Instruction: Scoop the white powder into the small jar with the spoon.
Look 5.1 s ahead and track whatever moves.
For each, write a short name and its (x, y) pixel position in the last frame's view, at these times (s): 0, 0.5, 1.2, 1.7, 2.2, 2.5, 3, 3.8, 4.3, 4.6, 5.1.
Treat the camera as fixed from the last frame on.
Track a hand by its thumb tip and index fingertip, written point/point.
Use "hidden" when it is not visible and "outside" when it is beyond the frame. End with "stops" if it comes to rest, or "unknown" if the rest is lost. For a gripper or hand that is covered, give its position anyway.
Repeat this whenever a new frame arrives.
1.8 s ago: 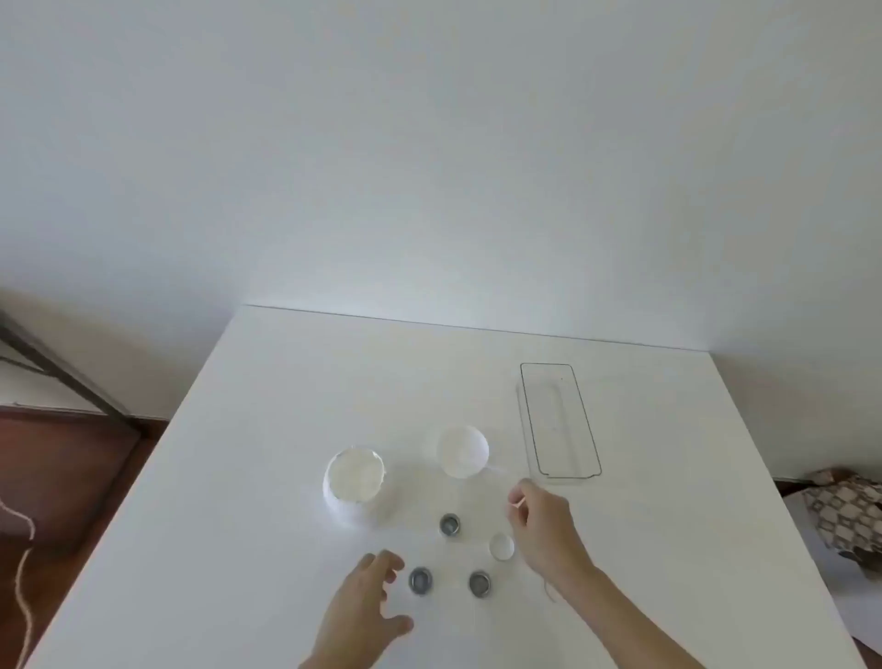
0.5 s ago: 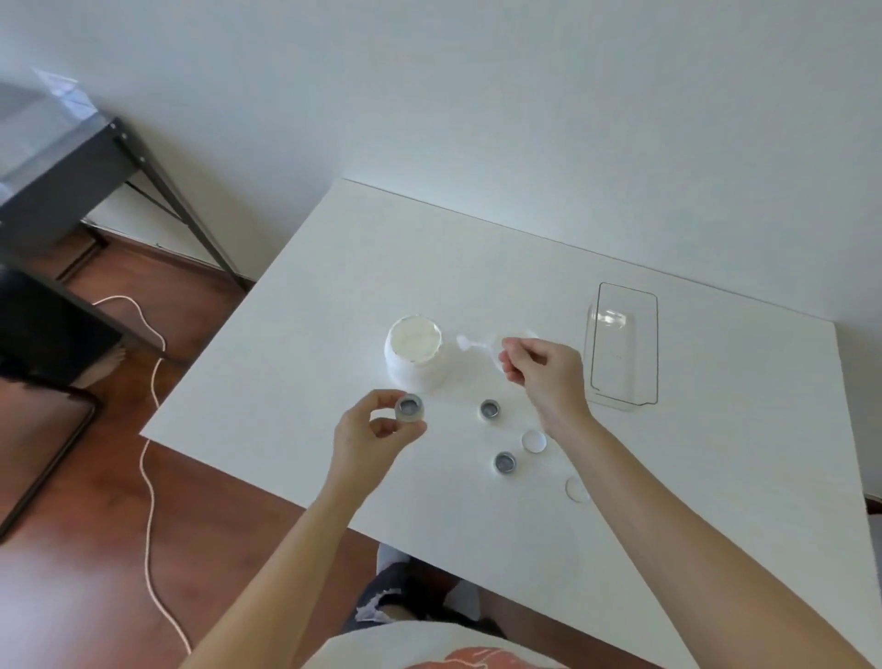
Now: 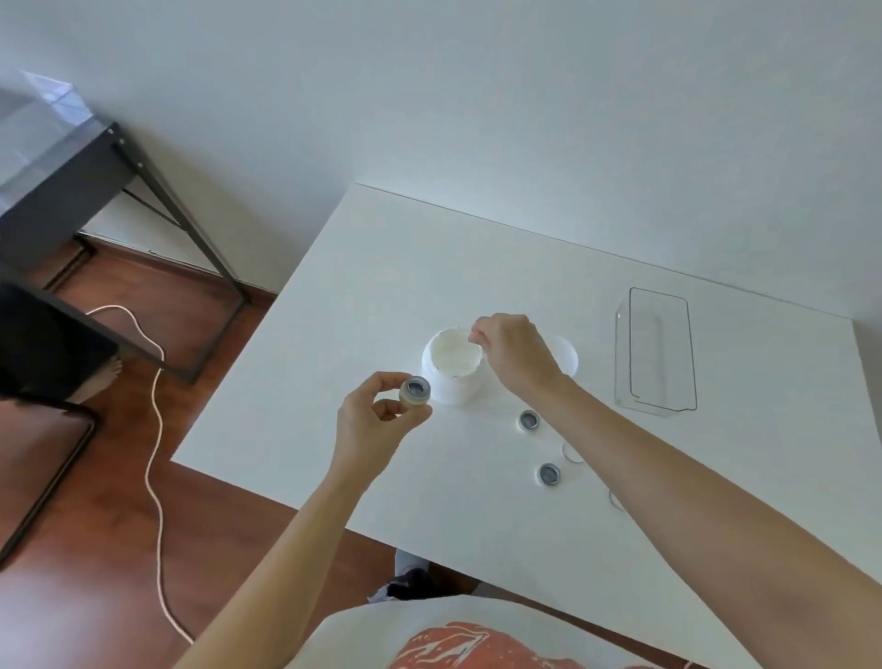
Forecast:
small white plastic spoon: (469, 343) (475, 352) (470, 326) (450, 341) (467, 329) (469, 338) (471, 353) (465, 326) (466, 339) (480, 330) (467, 353)
small glass jar with silver rim: (415, 392) (407, 373) (432, 347) (433, 338) (428, 338) (421, 344) (412, 348) (440, 339) (437, 337) (424, 340) (410, 344)
left hand: (428, 408)/(414, 386) (420, 391)/(410, 368) (440, 366)/(433, 342) (443, 356)/(437, 334) (438, 355)/(431, 332) (430, 363)/(423, 338) (425, 365)/(415, 342) (449, 353)/(441, 331) (447, 351)/(439, 330) (433, 358)/(426, 336) (423, 362)/(416, 343)
right hand: (480, 331)/(486, 345) (491, 337)/(496, 355) (501, 311)/(495, 333) (470, 336)/(471, 342) (500, 323)/(492, 330) (485, 328)/(483, 339) (484, 342)/(489, 361) (490, 320)/(485, 326) (497, 339)/(494, 340) (507, 329)/(503, 330) (477, 338)/(480, 350)

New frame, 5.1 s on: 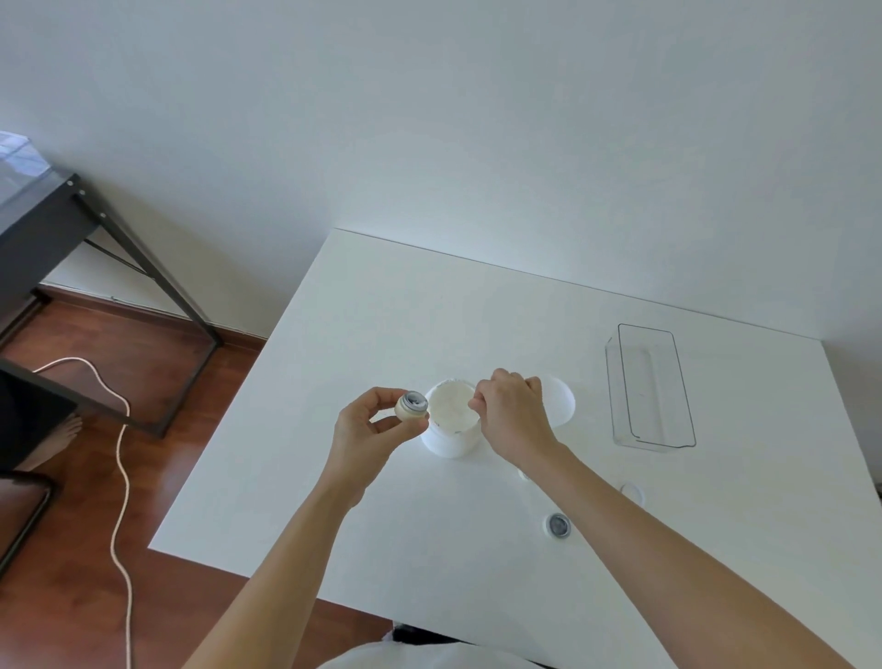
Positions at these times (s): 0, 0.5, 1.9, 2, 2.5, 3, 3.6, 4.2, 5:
small white plastic spoon: (467, 406) (489, 391) (474, 394) (482, 396) (472, 400) (477, 408) (483, 368) (467, 394) (475, 394)
small glass jar with silver rim: (411, 406) (421, 398) (436, 386) (434, 385) (428, 393) (421, 395) (437, 393) (440, 393) (427, 400)
left hand: (425, 423)/(417, 403) (432, 418)/(421, 394) (440, 403)/(440, 382) (436, 401)/(439, 382) (435, 414)/(430, 381) (434, 415)/(430, 387) (448, 411)/(445, 386) (452, 411)/(450, 385) (439, 416)/(435, 387)
right hand: (476, 390)/(479, 401) (513, 385)/(514, 406) (507, 392)/(505, 397) (516, 387)/(511, 390) (484, 393)/(488, 405) (499, 397)/(505, 418) (514, 356)/(506, 372) (505, 380)/(493, 391) (491, 382)/(491, 392)

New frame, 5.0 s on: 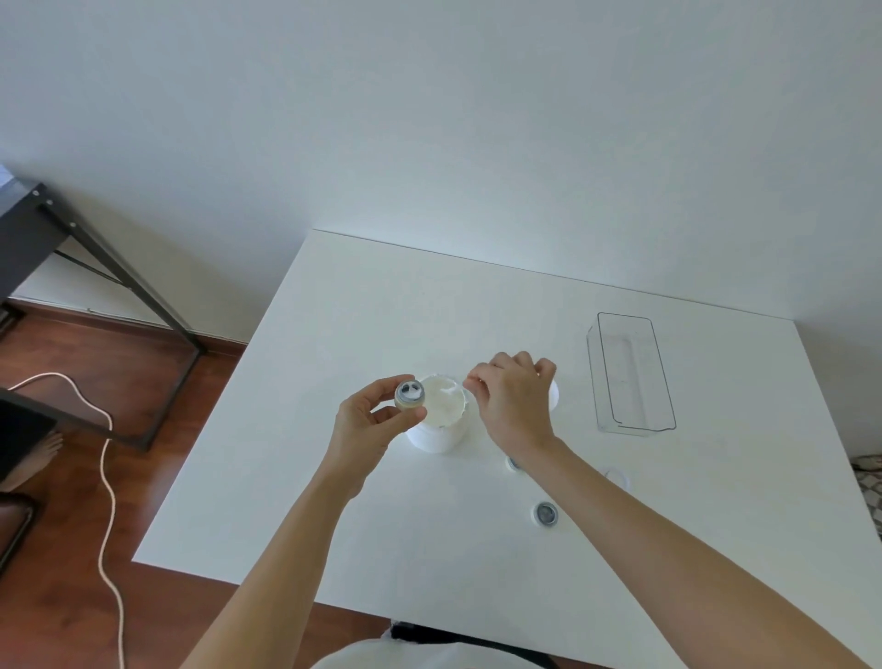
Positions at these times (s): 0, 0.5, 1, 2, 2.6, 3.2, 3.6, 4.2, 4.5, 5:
small white plastic spoon: (458, 388) (453, 404) (475, 382) (461, 384) (462, 390) (457, 404) (471, 395) (450, 367) (445, 382) (452, 377)
small glass jar with silver rim: (409, 396) (401, 391) (408, 396) (427, 383) (411, 391) (400, 394) (404, 397) (418, 392) (418, 390) (411, 391)
left hand: (422, 411)/(417, 382) (411, 410)/(402, 387) (419, 413)/(416, 388) (438, 398)/(439, 377) (422, 407)/(417, 380) (409, 411)/(399, 387) (413, 411)/(406, 388) (426, 404)/(425, 386) (425, 401)/(427, 386) (418, 403)/(419, 386)
right hand: (472, 375)/(473, 385) (468, 384)/(469, 401) (497, 375)/(494, 390) (494, 374)/(487, 382) (479, 378)/(482, 392) (475, 388)/(483, 409) (491, 385)/(492, 403) (476, 356)/(475, 368) (469, 370)/(467, 378) (486, 368)/(483, 374)

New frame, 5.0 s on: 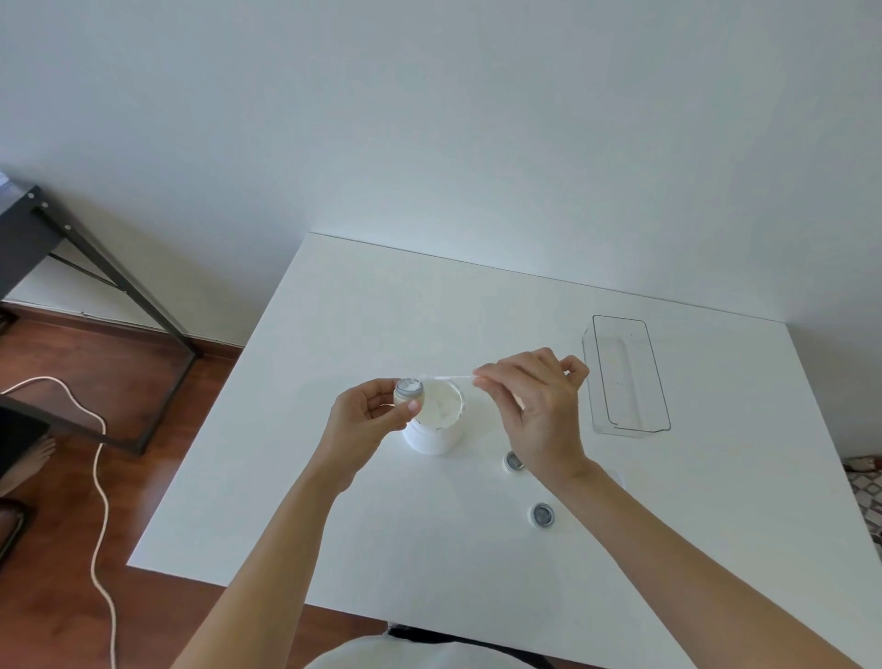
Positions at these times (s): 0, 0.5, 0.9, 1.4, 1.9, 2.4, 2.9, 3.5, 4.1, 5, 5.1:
small white plastic spoon: (449, 378) (452, 399) (451, 408) (473, 383) (448, 368) (443, 381) (465, 367) (450, 376) (459, 376) (466, 360) (479, 354)
left hand: (415, 405)/(416, 388) (413, 416)/(402, 398) (410, 411)/(391, 395) (415, 414)/(410, 391) (418, 398)/(422, 386) (406, 393)/(420, 387) (419, 408)/(417, 381) (419, 407)/(421, 378) (423, 409)/(412, 380) (425, 407)/(411, 385) (429, 412)/(413, 389)
right hand: (482, 370)/(479, 376) (463, 381)/(467, 392) (466, 390)/(470, 407) (497, 378)/(492, 394) (474, 360)/(472, 369) (473, 379)/(468, 381) (492, 356)/(490, 369) (475, 354)/(474, 371) (486, 360)/(487, 379) (498, 356)/(489, 367) (510, 352)/(501, 361)

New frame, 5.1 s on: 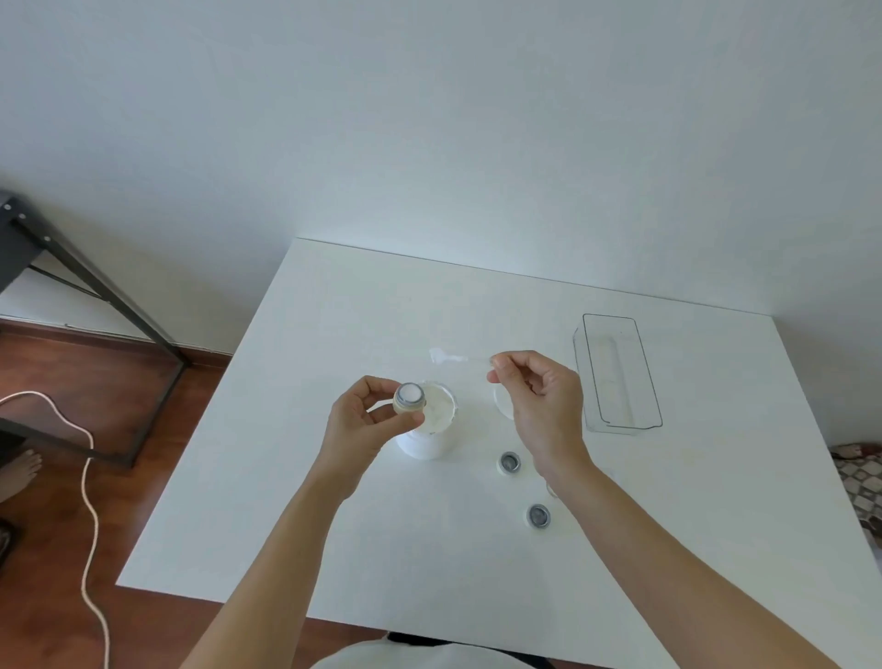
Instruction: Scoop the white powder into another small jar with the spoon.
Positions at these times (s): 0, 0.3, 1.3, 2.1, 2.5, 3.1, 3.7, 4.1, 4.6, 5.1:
small white plastic spoon: (469, 359) (531, 377) (603, 425) (559, 393) (449, 393) (444, 408) (457, 379) (450, 377) (447, 391) (452, 389)
small glass jar with silver rim: (409, 399) (482, 466) (490, 511) stops
small glass jar with silver rim: (509, 462) (509, 462) (509, 462) (486, 452) (392, 444) (382, 438) (401, 409) (419, 396) (417, 389) (395, 393)
left hand: (420, 418)/(404, 395) (485, 494)/(482, 459) (497, 487)/(493, 449) (493, 472)/(491, 444) (403, 462)/(397, 436) (394, 457)/(388, 429) (414, 428)/(401, 406) (432, 413)/(420, 392) (430, 406)/(418, 385) (406, 410)/(393, 388)
right hand: (500, 355)/(492, 365) (561, 380)/(553, 385) (631, 434)/(622, 436) (577, 406)/(573, 403) (467, 381)/(459, 388) (455, 396)/(470, 406) (481, 369)/(481, 390) (477, 361)/(476, 375) (473, 380)/(481, 397) (470, 375)/(476, 385)

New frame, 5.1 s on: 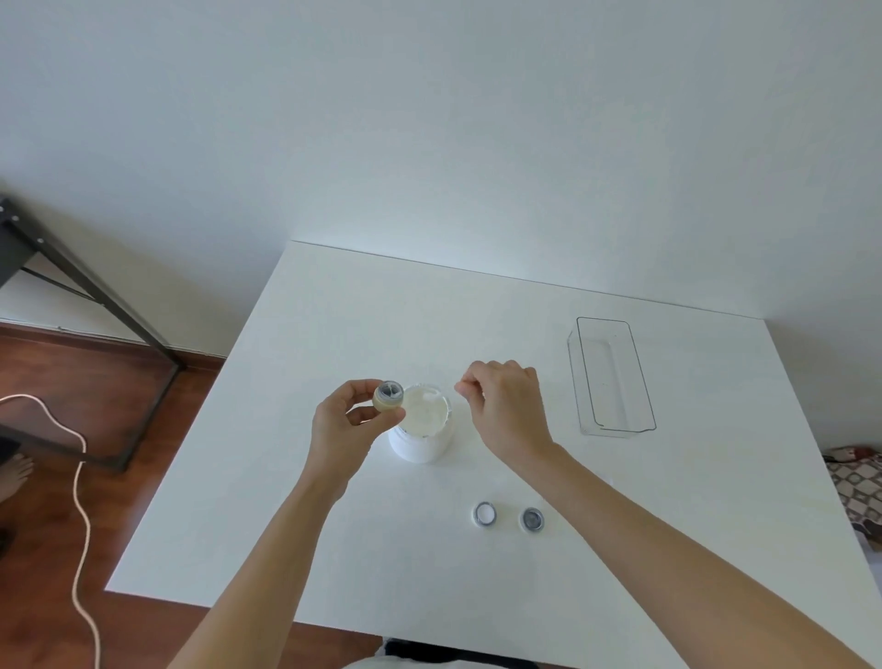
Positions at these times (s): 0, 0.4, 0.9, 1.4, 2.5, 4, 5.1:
small white plastic spoon: (445, 392) (430, 407) (452, 401) (445, 374) (451, 393) (445, 373) (448, 396)
small glass jar with silver rim: (389, 396) (378, 401) (382, 400) (407, 394) (389, 392) (409, 399) (393, 396)
left hand: (400, 413)/(387, 390) (387, 419)/(384, 393) (385, 418)/(383, 392) (424, 415)/(418, 386) (392, 413)/(394, 385) (417, 415)/(410, 391) (399, 414)/(397, 386)
right hand: (463, 377)/(470, 388) (435, 390)/(438, 400) (474, 389)/(479, 407) (472, 363)/(474, 377) (469, 382)/(474, 393) (473, 365)/(474, 377) (468, 379)/(469, 388)

